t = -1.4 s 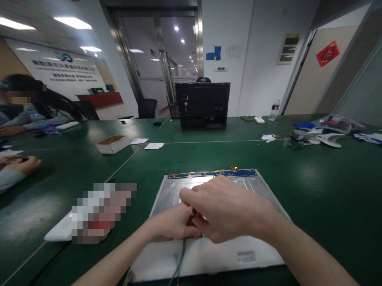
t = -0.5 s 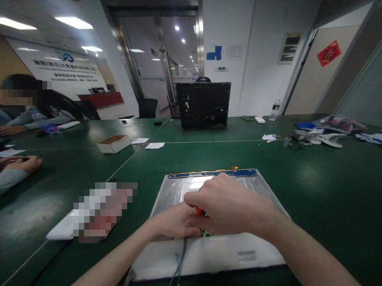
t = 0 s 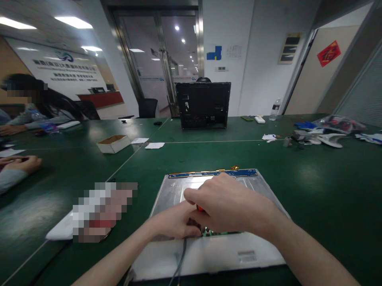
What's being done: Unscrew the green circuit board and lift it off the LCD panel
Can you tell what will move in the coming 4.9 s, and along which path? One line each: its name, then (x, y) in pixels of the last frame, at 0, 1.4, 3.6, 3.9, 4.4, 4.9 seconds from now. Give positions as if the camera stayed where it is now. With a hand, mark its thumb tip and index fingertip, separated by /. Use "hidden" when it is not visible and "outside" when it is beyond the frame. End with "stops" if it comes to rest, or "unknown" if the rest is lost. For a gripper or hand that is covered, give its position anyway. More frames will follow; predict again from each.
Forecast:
orange and black screwdriver: (200, 211) (198, 209) (200, 213) (201, 210) (203, 206) (220, 177)
left hand: (197, 235)/(198, 234) (199, 237)/(200, 236) (195, 232)/(197, 232) (197, 236)/(197, 236) (198, 237)/(199, 232) (195, 203)/(192, 206)
right hand: (196, 215)/(196, 209) (195, 212)/(195, 205) (198, 218)/(197, 210) (199, 215)/(200, 209) (200, 211)/(202, 205) (218, 183)/(220, 176)

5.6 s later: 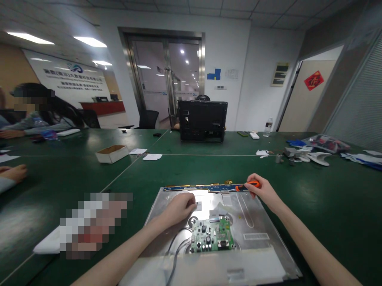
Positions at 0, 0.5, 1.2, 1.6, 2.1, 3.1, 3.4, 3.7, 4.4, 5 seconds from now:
orange and black screwdriver: (241, 188) (244, 189) (247, 188) (246, 188) (245, 190) (249, 191) (247, 192) (235, 190) (238, 196) (236, 197)
left hand: (194, 205)/(193, 208) (207, 205)/(208, 208) (225, 214)/(229, 215) (224, 218)/(228, 219) (225, 219)/(231, 220) (228, 219)/(228, 219) (228, 221)/(229, 220) (226, 220)/(228, 221) stops
right hand: (244, 183)/(249, 184) (247, 185)/(251, 187) (250, 185)/(252, 186) (249, 186)/(253, 186) (248, 187)/(252, 188) (255, 179)/(255, 181) (248, 182)/(251, 184) (228, 184)/(234, 185) (234, 189)/(236, 187) (230, 193)/(232, 183)

